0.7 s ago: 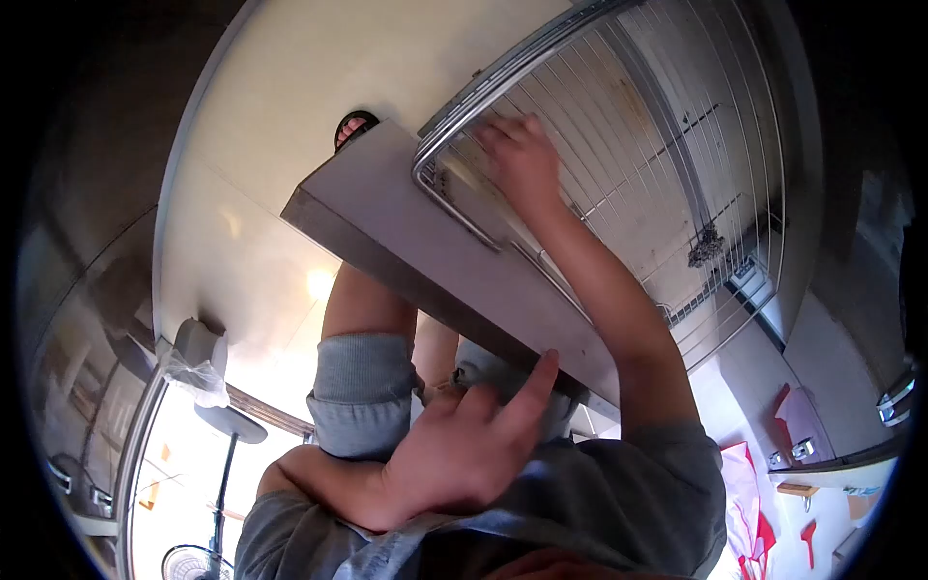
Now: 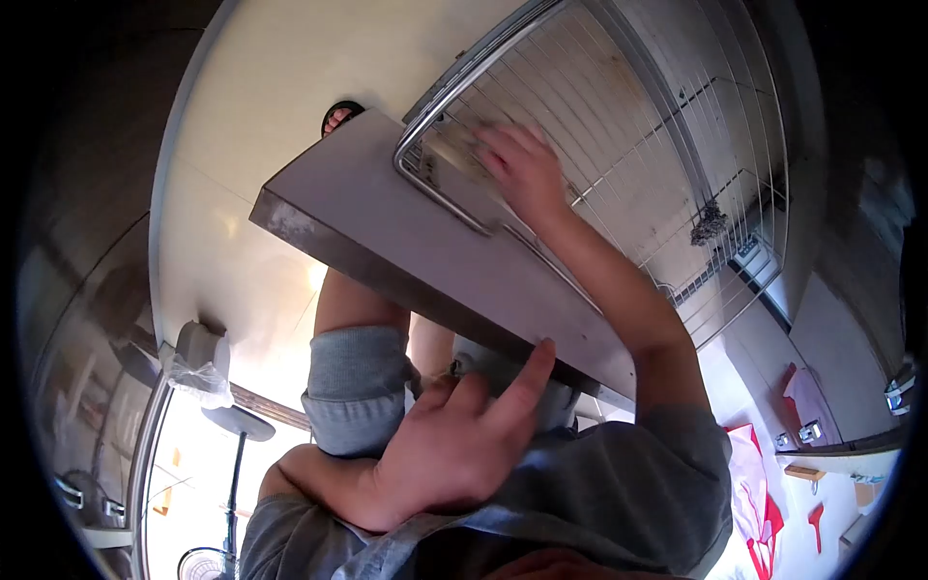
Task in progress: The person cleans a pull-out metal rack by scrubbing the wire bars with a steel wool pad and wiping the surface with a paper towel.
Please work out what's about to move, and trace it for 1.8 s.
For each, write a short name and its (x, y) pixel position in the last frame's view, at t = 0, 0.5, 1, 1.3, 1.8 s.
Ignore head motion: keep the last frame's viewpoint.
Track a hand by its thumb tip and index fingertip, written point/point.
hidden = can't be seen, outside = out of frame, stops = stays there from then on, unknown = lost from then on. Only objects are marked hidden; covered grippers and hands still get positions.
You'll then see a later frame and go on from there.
crumpled paper towel: (476, 138) (447, 116) (555, 206) (419, 107) (529, 215)
right hand: (482, 154)/(475, 135) (459, 139)/(451, 127) (553, 226)/(548, 210) (418, 135)/(408, 121) (536, 235)/(529, 226)

